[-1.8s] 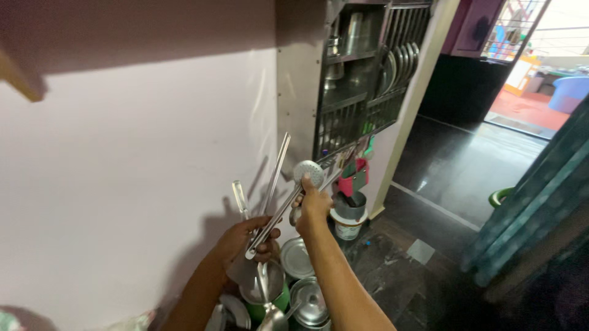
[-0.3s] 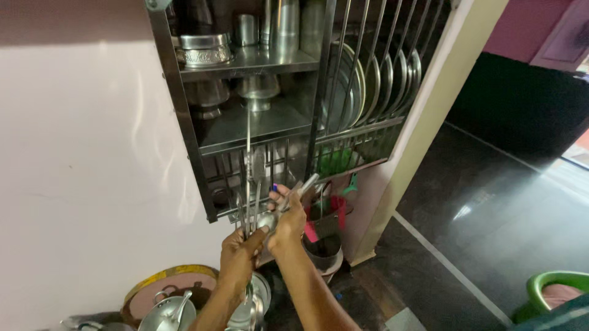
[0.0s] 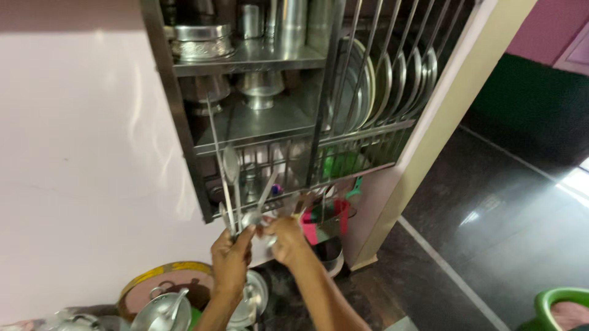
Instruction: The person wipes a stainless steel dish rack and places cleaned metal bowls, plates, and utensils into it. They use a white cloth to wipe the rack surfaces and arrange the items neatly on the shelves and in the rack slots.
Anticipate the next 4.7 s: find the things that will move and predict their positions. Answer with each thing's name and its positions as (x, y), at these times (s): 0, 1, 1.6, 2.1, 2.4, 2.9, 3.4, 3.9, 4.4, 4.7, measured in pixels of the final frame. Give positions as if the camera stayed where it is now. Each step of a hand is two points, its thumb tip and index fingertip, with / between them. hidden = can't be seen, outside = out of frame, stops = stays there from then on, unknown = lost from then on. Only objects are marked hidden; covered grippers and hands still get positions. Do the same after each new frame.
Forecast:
small steel serving spoon: (270, 230) (272, 232) (293, 213) (280, 208) (274, 212) hidden hidden hidden hidden hidden
flat-handled steel serving spoon: (261, 202) (262, 212) (278, 222) (277, 233) (272, 257) (287, 224) (278, 221) (274, 219) (267, 219) hidden
perforated steel skimmer: (235, 182) (239, 198) (256, 215) (258, 223) (253, 246) (267, 217) (261, 211) (259, 215) stops
flat steel spatula: (221, 170) (220, 181) (237, 193) (243, 207) (239, 230) (255, 213) (254, 207) (252, 212) (256, 213) (250, 215)
long steel ladle: (241, 271) (259, 269) hidden hidden hidden (302, 273) (293, 269) hidden hidden hidden
left hand: (251, 226)/(251, 236) (260, 233)/(258, 238) (277, 247)/(274, 241) (275, 260)/(274, 261) (274, 280)/(272, 279) (289, 239)/(292, 243) (282, 230)/(281, 229) (274, 250)/(273, 244) (275, 251)/(275, 246) (268, 252)/(269, 257)
right hand: (268, 225)/(269, 214) (278, 244)/(275, 232) (295, 213)/(295, 205) (282, 209)/(281, 207) (274, 214)/(275, 214) (282, 212)/(271, 222) (277, 213)/(274, 215) (277, 226)/(277, 221) (271, 211)/(268, 211) (268, 216)/(265, 216)

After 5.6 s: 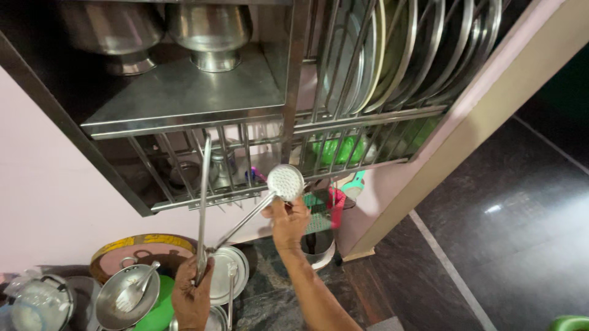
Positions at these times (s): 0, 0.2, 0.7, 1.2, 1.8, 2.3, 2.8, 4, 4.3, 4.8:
perforated steel skimmer: (267, 200) (281, 194) (268, 198) (250, 203) (241, 206) (241, 205) (239, 211) stops
flat steel spatula: (202, 211) (207, 202) (223, 214) (218, 218) (221, 235) (216, 242) (213, 245) (168, 293) (159, 304) (165, 318)
long steel ladle: hidden hidden (226, 274) (222, 276) (213, 281) (204, 291) (192, 297) (148, 296) (135, 310) outside
left hand: (210, 264)/(204, 259) (216, 258)/(212, 244) (237, 248)/(245, 247) (230, 247)/(239, 245) (228, 251)/(235, 246) (219, 257)/(229, 253) (205, 282)/(224, 288) (171, 267)/(192, 266) (155, 295)/(183, 281) (170, 300)/(186, 303)
right hand: (275, 198)/(270, 197) (284, 200)/(280, 194) (269, 205)/(268, 203) (255, 211)/(255, 206) (243, 208)/(247, 203) (247, 215)/(247, 212) (210, 258)/(210, 261) (195, 242)/(212, 222) (191, 251)/(203, 230) (192, 267)/(195, 254)

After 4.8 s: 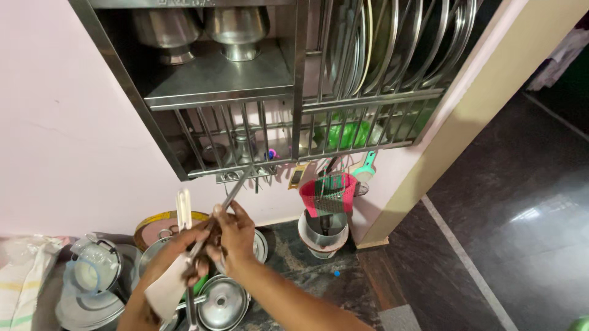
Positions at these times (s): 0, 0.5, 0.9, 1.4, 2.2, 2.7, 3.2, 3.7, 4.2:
flat steel spatula: (198, 246) (220, 231) (225, 221) (230, 199) (220, 181) (222, 184) (232, 182) (249, 182) (252, 184)
long steel ladle: (188, 262) (217, 270) (224, 255) (241, 232) (224, 212) (219, 213) (227, 214) (232, 214) (241, 218)
left hand: (202, 232)/(214, 238) (221, 219)/(229, 221) (226, 209)/(234, 211) (228, 187)/(238, 189) (215, 182)/(224, 181) (214, 182)/(222, 184) (223, 182)/(227, 179) (225, 173)/(233, 175) (244, 177)/(242, 174)
right hand: (218, 209)/(221, 203) (232, 205)/(228, 210) (235, 198)/(234, 206) (253, 179)/(244, 187) (221, 176)/(223, 171) (225, 179)/(225, 181) (234, 183)/(235, 174) (251, 185)/(251, 178) (253, 183)/(251, 183)

